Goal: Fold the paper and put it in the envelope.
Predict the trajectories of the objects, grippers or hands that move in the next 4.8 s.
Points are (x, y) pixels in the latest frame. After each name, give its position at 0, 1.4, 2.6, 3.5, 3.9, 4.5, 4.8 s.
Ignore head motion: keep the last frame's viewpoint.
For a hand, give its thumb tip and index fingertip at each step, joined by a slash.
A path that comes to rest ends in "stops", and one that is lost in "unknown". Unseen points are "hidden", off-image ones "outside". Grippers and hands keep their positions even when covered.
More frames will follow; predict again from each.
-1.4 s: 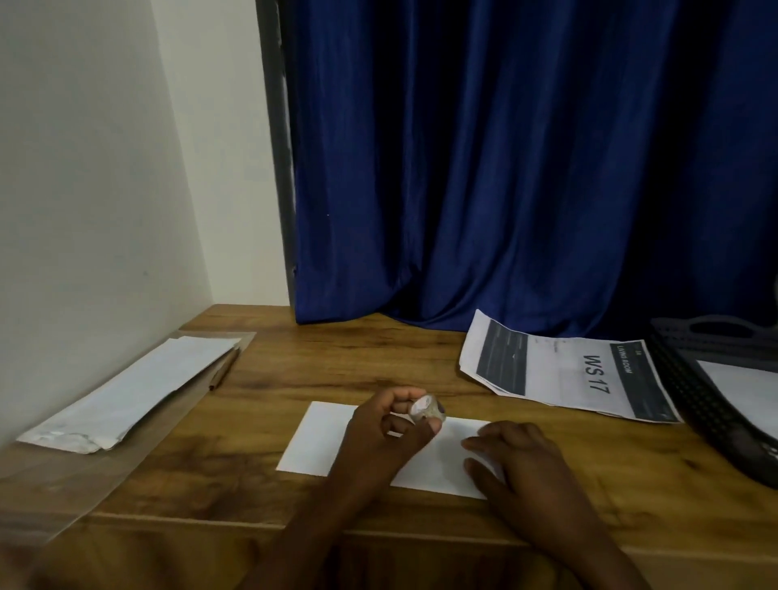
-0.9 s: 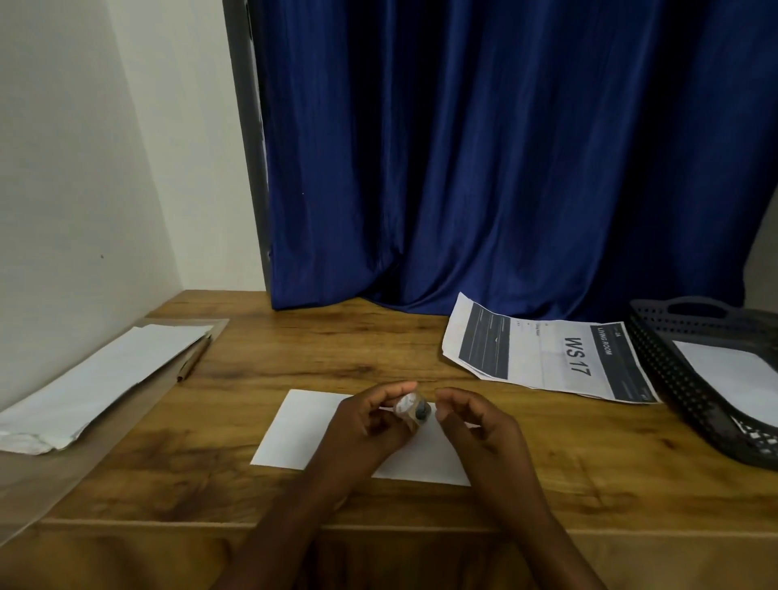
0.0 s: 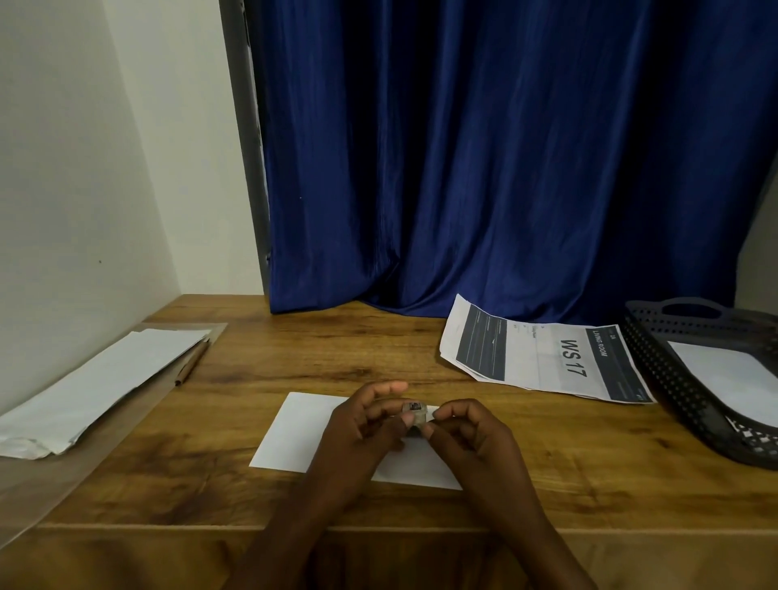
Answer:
small roll of stickers: (415, 415) (408, 420) (410, 425) (416, 424) (422, 423) (405, 436) (404, 433)
small square sticker: hidden hidden (434, 413) (423, 397) (432, 396) (427, 411) (424, 419)
left hand: (406, 414)/(405, 386) (415, 425)/(419, 401) (405, 431)/(417, 392) (415, 442)/(413, 386) (419, 429)/(404, 370) (407, 410)/(402, 396) (413, 412)/(401, 402)
right hand: (424, 431)/(431, 419) (430, 437)/(426, 430) (455, 419)/(444, 421) (428, 441)/(437, 413) (437, 439)/(443, 410) (403, 466)/(420, 410) (405, 458)/(415, 432)

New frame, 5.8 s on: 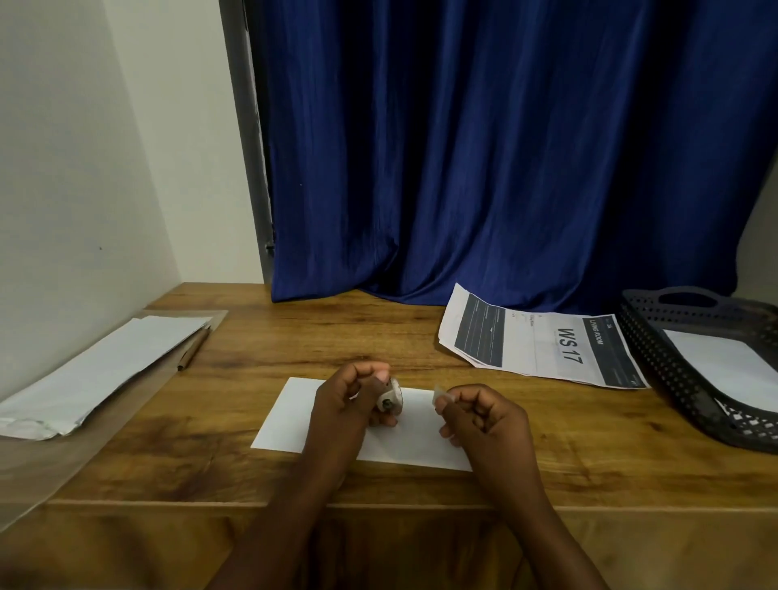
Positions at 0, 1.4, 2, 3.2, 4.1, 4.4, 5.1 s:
small roll of stickers: (389, 398) (205, 412) stops
small square sticker: (441, 398) (485, 389) (434, 398) (435, 410) stops
left hand: (379, 376)/(385, 368) (438, 421)/(437, 390) (434, 420)/(425, 378) (434, 420)/(432, 388) (435, 425)/(436, 408) (437, 427)/(429, 399) (435, 427)/(434, 396)
right hand: (442, 400)/(441, 402) (486, 391)/(482, 391) (434, 395)/(434, 395) (452, 429)/(433, 412) (442, 434)/(437, 392) (443, 443)/(432, 406) (439, 437)/(442, 392)

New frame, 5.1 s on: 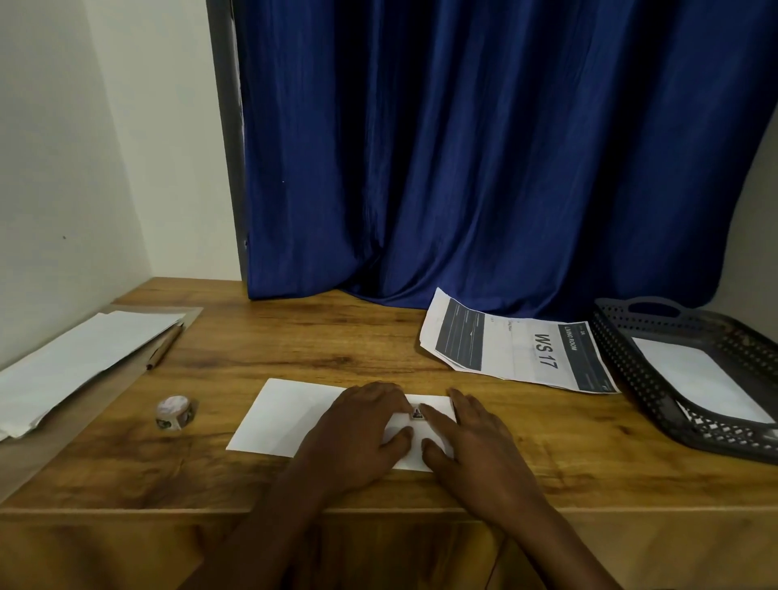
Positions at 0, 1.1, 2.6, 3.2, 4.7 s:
small square sticker: (417, 412) (417, 412) (510, 411) (769, 346) hidden
white envelope: (346, 427) (346, 427) (461, 406) (733, 307) (708, 379)
left hand: (415, 430)/(414, 399) (415, 429)/(409, 395) (389, 386)/(382, 349) (512, 444)/(509, 412) (507, 443)/(502, 412)
right hand: (419, 440)/(422, 395) (416, 448)/(410, 400) (473, 386)/(464, 383) (759, 316)/(760, 318) (495, 370)/(503, 364)

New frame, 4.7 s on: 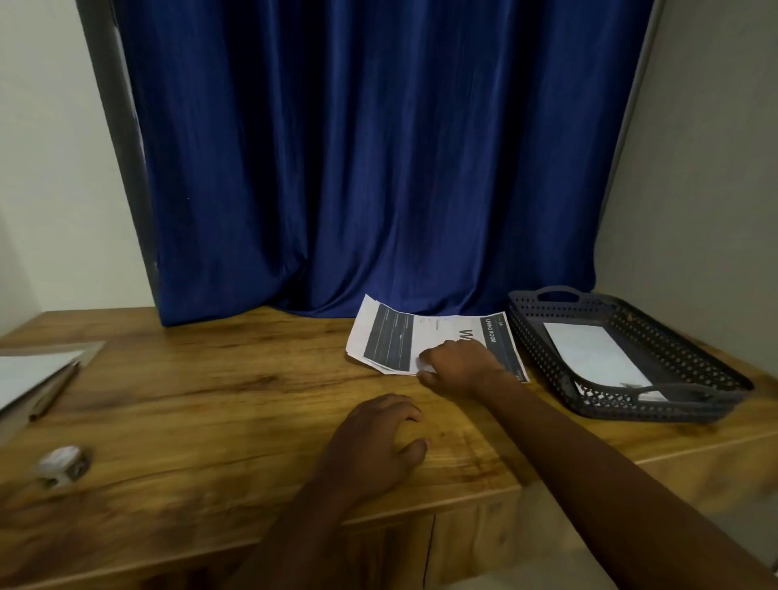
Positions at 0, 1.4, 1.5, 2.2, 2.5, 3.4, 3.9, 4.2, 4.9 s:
printed WS 17 paper sheet: (434, 343) (327, 443) (311, 444) (306, 450) (306, 450) (306, 450) (306, 450) (314, 452) (309, 411)
left hand: (429, 440)/(425, 411) (197, 390)/(224, 390) (192, 397)/(196, 392) (297, 451)/(290, 403) (294, 454)/(291, 403) (291, 454)/(288, 402) (291, 451)/(287, 403) (244, 418)/(243, 375) (135, 386)/(185, 386)
right hand: (419, 371)/(428, 363) (319, 526)/(311, 489) (294, 534)/(288, 492) (291, 436)/(310, 396) (327, 405)/(351, 375) (312, 463)/(320, 413) (294, 500)/(297, 425) (257, 562)/(262, 465) (344, 429)/(338, 420)

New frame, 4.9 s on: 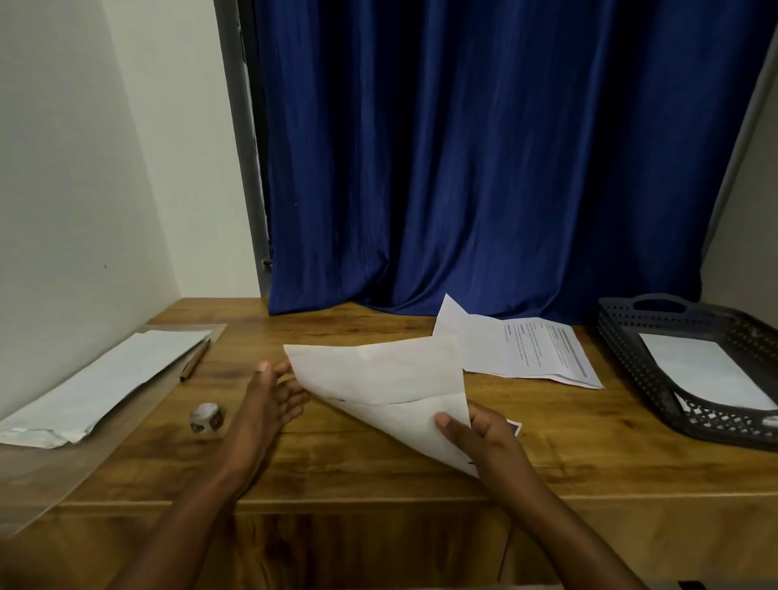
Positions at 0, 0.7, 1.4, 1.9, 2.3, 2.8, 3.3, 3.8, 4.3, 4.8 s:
printed WS 17 paper sheet: (399, 395) (447, 389) (411, 409) (406, 412) (406, 412) (404, 440) (413, 431) stops
left hand: (259, 359)/(294, 364) (363, 408)/(346, 357) (387, 433)/(388, 410) (383, 442)/(385, 393) (388, 445)/(384, 395) (384, 517)/(382, 430) (354, 420)/(351, 377) (362, 422)/(349, 374) (387, 441)/(393, 399) (393, 439)/(394, 399)
right hand: (433, 413)/(425, 405) (481, 386)/(514, 356) (475, 392)/(508, 352) (380, 427)/(384, 390) (426, 414)/(449, 378) (439, 514)/(430, 440) (466, 424)/(467, 384) (459, 431)/(472, 382) (386, 445)/(390, 402) (436, 453)/(457, 400)

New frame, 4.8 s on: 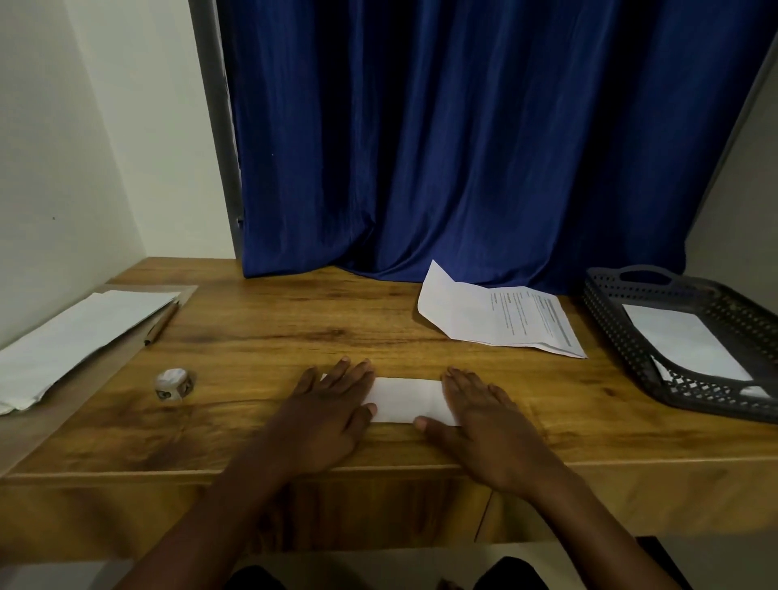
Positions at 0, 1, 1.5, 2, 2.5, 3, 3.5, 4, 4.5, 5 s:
printed WS 17 paper sheet: (401, 400) (398, 452) (404, 348) (399, 380) (409, 387) (409, 388) (410, 389) (409, 394) (411, 409) (410, 421)
white envelope: (69, 344) (69, 344) (69, 344) (69, 344) (69, 344) (65, 329) (37, 311) (181, 188) (338, 339) (350, 345)
left hand: (375, 406)/(377, 366) (331, 351)/(347, 338) (334, 350)/(346, 336) (361, 370)/(360, 350) (173, 316)/(162, 294) (74, 352)/(49, 364) outside (107, 232)/(142, 240) (337, 373)/(349, 376) (370, 389)/(360, 309)
right hand: (419, 421)/(442, 367) (428, 445)/(398, 426) (404, 326)/(399, 333) (390, 356)/(394, 360) (400, 361)/(409, 351) (401, 361)/(408, 350) (400, 361)/(408, 352) (404, 354)/(414, 332) (402, 355)/(396, 373) (413, 350)/(401, 373)

